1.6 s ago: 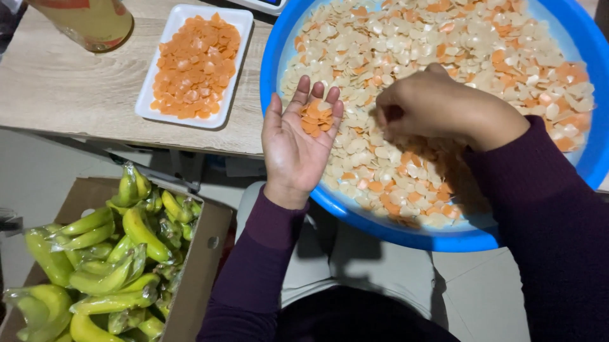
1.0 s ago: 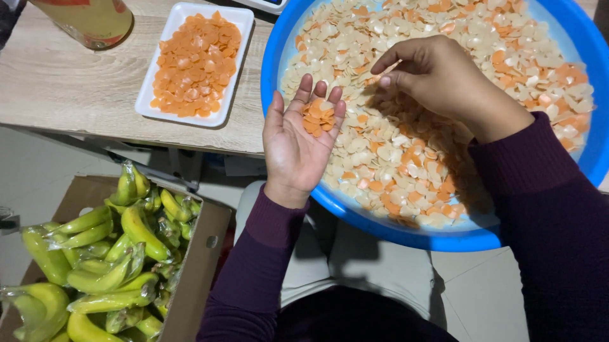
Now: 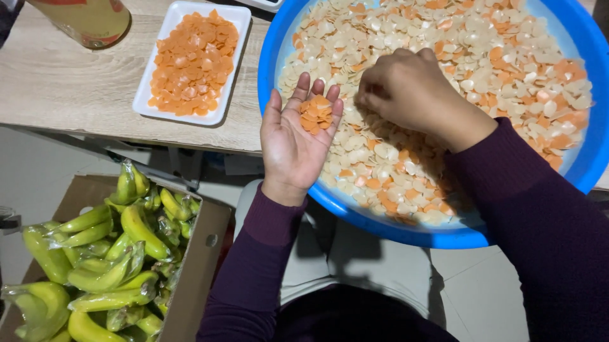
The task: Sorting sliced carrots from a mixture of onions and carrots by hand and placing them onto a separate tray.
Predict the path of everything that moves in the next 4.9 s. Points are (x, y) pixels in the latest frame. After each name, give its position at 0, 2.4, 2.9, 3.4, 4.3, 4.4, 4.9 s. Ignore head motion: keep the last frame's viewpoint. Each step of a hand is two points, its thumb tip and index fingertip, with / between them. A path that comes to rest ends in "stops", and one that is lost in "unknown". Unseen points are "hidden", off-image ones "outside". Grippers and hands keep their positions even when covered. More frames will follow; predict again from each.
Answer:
right hand: (365, 96)/(368, 98) (399, 30)/(398, 31) (324, 126)/(325, 116) (351, 70)/(353, 76) (375, 102)/(368, 84) (370, 138)/(373, 123) (364, 74)/(351, 72)

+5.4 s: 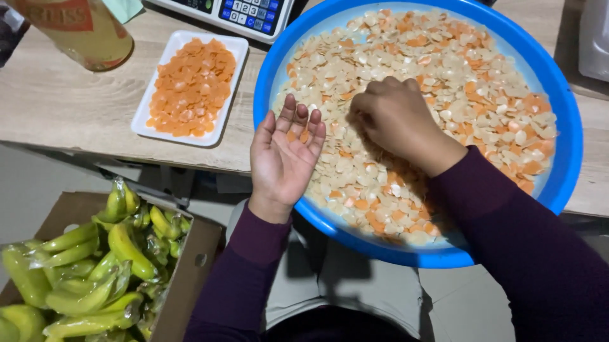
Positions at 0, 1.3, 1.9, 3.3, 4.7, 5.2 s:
left hand: (269, 113)/(291, 100) (278, 112)/(312, 106) (274, 112)/(308, 104) (269, 115)/(296, 104) (260, 120)/(288, 104) (262, 119)/(292, 104)
right hand: (361, 126)/(359, 118) (328, 129)/(326, 125) (321, 142)/(318, 137) (338, 111)/(332, 109) (329, 152)/(333, 148) (335, 132)/(338, 133)

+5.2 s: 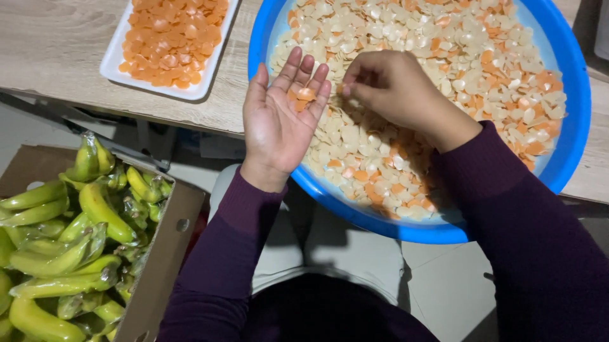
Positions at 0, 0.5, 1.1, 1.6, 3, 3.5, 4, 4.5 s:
right hand: (342, 91)/(345, 92) (365, 60)/(365, 30) (363, 96)/(360, 88) (352, 112)/(356, 104) (354, 100)/(346, 100) (348, 88)/(354, 88) (336, 120)/(331, 109) (357, 98)/(354, 88)

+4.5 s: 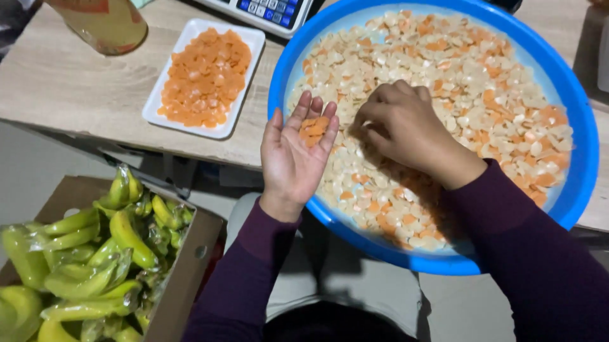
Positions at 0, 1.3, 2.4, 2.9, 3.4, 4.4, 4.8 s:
left hand: (275, 109)/(307, 96) (285, 107)/(320, 98) (279, 112)/(312, 99) (286, 108)/(315, 99) (271, 112)/(301, 95) (282, 109)/(312, 98) (272, 110)/(306, 94)
right hand: (365, 136)/(363, 128) (351, 119)/(356, 119) (362, 119)/(365, 115) (369, 88)/(369, 95) (341, 131)/(340, 128) (346, 104)/(343, 102) (347, 141)/(345, 126)

